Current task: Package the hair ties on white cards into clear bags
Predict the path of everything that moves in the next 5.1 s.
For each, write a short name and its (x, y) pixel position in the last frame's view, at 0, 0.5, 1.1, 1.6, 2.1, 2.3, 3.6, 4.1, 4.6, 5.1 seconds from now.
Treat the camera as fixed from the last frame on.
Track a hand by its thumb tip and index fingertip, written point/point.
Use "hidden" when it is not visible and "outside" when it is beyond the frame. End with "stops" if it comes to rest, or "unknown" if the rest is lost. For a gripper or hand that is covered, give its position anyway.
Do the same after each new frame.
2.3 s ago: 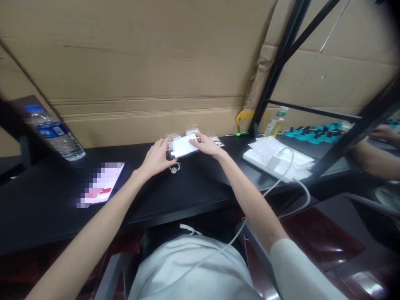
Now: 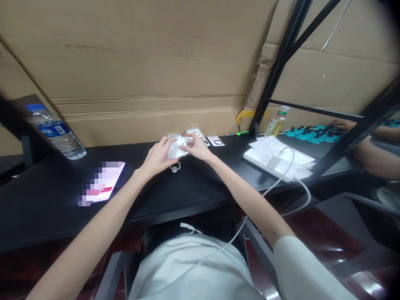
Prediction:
white backing card: (177, 148) (177, 148) (168, 140) (169, 141) (174, 147) (177, 148) (175, 154) stops
clear plastic bag: (178, 148) (178, 147) (170, 140) (171, 140) (176, 145) (178, 147) (175, 153) stops
light blue hair tie with round charm: (176, 167) (176, 167) (176, 167) (178, 159) (184, 141) (183, 142) (181, 148) (179, 150) stops
left hand: (179, 158)/(178, 140) (180, 157)/(178, 140) (172, 148)/(166, 134) (172, 149)/(166, 135) (177, 156)/(170, 140) (182, 159)/(171, 143) (170, 136)/(187, 144) (169, 136)/(186, 145) (167, 134)/(185, 147) (166, 134)/(185, 145)
right hand: (180, 148)/(184, 136) (182, 149)/(184, 141) (179, 158)/(180, 158) (179, 153)/(180, 153) (188, 137)/(188, 137) (188, 137)/(188, 137) (185, 141)/(184, 140) (182, 141)/(178, 143) (177, 146)/(176, 145) (178, 144)/(176, 138)

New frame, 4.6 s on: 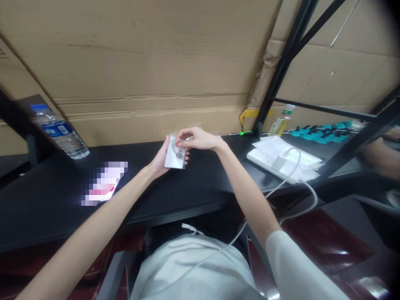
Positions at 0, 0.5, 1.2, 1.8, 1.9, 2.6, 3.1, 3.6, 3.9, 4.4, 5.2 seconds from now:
light blue hair tie with round charm: (179, 151) (178, 150) (179, 149) (177, 148) (176, 149) (176, 155) (175, 156) (176, 157) (179, 158) (180, 160) (182, 161)
left hand: (169, 134)/(187, 147) (167, 134)/(187, 145) (169, 136)/(186, 143) (167, 137)/(185, 141) (167, 137)/(184, 140) (167, 136)/(183, 137) (166, 135)/(183, 138) (166, 134)/(184, 137) (180, 140)/(187, 142) (183, 145)/(184, 145) (180, 144)/(181, 144)
right hand: (179, 147)/(178, 145) (180, 144)/(178, 139) (179, 143)/(174, 139) (179, 141)/(175, 139) (178, 141)/(175, 140) (178, 145)/(175, 144) (180, 147)/(173, 142) (178, 145)/(172, 138) (181, 140)/(177, 132) (187, 145)/(185, 132) (189, 142)/(187, 141)

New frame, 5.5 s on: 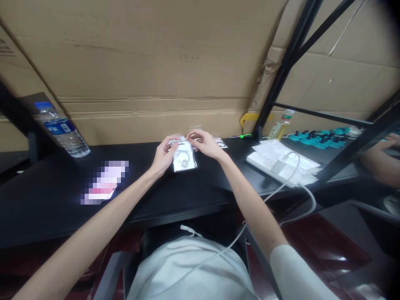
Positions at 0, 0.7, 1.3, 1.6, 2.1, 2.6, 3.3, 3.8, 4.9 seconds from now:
white backing card: (183, 157) (185, 157) (184, 154) (174, 148) (178, 144) (178, 141) stops
clear plastic bag: (183, 156) (185, 156) (184, 154) (174, 148) (178, 143) (178, 141) stops
light blue hair tie with round charm: (183, 159) (186, 159) (184, 155) (173, 148) (178, 145) (178, 142) stops
left hand: (180, 144)/(180, 141) (181, 145)/(181, 145) (175, 147)/(176, 144) (165, 143)/(165, 140) (170, 142)/(164, 135) (172, 145)/(166, 141) (175, 152)/(171, 145) (178, 179)/(169, 167) (171, 169)/(161, 153)
right hand: (189, 142)/(186, 141) (188, 143)/(186, 144) (190, 145)/(187, 144) (186, 157)/(183, 153) (182, 147)/(181, 148) (185, 144)/(183, 145) (189, 151)/(188, 147) (188, 180)/(191, 167) (191, 161)/(191, 152)

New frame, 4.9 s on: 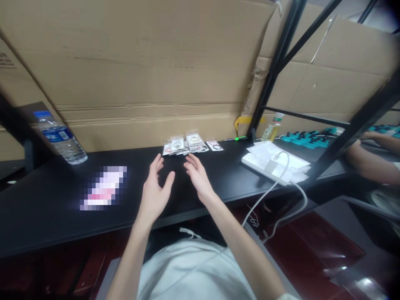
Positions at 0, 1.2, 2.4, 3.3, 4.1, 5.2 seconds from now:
left hand: (169, 172)/(160, 157) (164, 177)/(148, 168) (170, 176)/(157, 167) (173, 149)/(170, 149) (180, 149)/(177, 143) (174, 135)/(172, 138)

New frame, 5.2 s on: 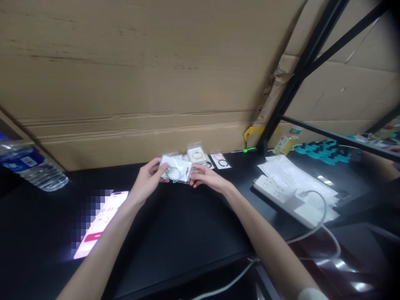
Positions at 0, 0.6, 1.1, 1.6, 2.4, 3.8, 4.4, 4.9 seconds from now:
white backing card: (177, 170) (178, 170) (180, 189) (182, 194) (161, 200) (154, 203) stops
clear plastic bag: (175, 169) (166, 170) (159, 171) (153, 172) (154, 177) stops
light blue hair tie with round charm: (174, 173) (177, 175) (186, 194) (196, 202) stops
white backing card: (196, 155) (196, 155) (196, 155) (196, 155) (198, 156) (174, 189) (179, 177) (183, 169)
clear plastic bag: (196, 152) (196, 152) (196, 152) (196, 152) (197, 153) (174, 189) (176, 180) (168, 167)
yellow hair tie with pink star: (197, 156) (197, 156) (197, 156) (197, 156) (198, 155) (171, 194) (176, 180) (177, 169)
left hand: (172, 164)/(170, 162) (161, 164)/(161, 163) unknown
right hand: (188, 178)/(185, 173) (187, 175)/(186, 175) (190, 185)/(189, 186) (197, 189)/(184, 179) (205, 158)/(208, 160) (188, 175)/(183, 176) (193, 177)/(194, 178) (194, 173)/(196, 174)

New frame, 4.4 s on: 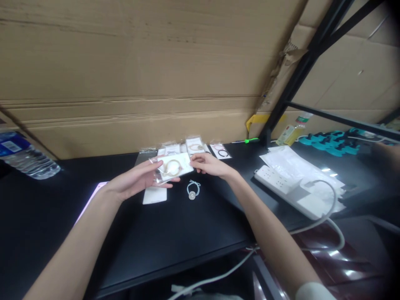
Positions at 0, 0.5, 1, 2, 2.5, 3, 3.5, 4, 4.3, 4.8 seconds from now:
white backing card: (175, 166) (179, 157) (191, 161) (159, 186) (159, 187) (161, 188) (161, 188) (162, 189) (159, 187) (158, 187)
clear plastic bag: (171, 167) (162, 154) (146, 150) (142, 158) (146, 153) (145, 158) (146, 155) stops
yellow hair tie with pink star: (171, 168) (173, 158) (175, 165) (173, 185) (173, 185) (176, 180) (184, 174) (195, 185) (192, 187) (197, 183)
left hand: (165, 160)/(176, 159) (155, 148)/(163, 144) (140, 144)/(145, 141) (136, 157)/(133, 152) (141, 157)/(137, 150) (143, 167)/(135, 157) (165, 167)/(156, 162) (166, 181)/(159, 167) (162, 179)/(158, 169) (162, 178)/(157, 165)
right hand: (189, 166)/(191, 167) (191, 162)/(193, 163) (193, 160)/(193, 159) (156, 178)/(162, 168) (164, 173)/(162, 163) (178, 176)/(176, 176) (188, 168)/(183, 167) (194, 177)/(190, 173) (194, 182)/(190, 173) (194, 170)/(194, 168)

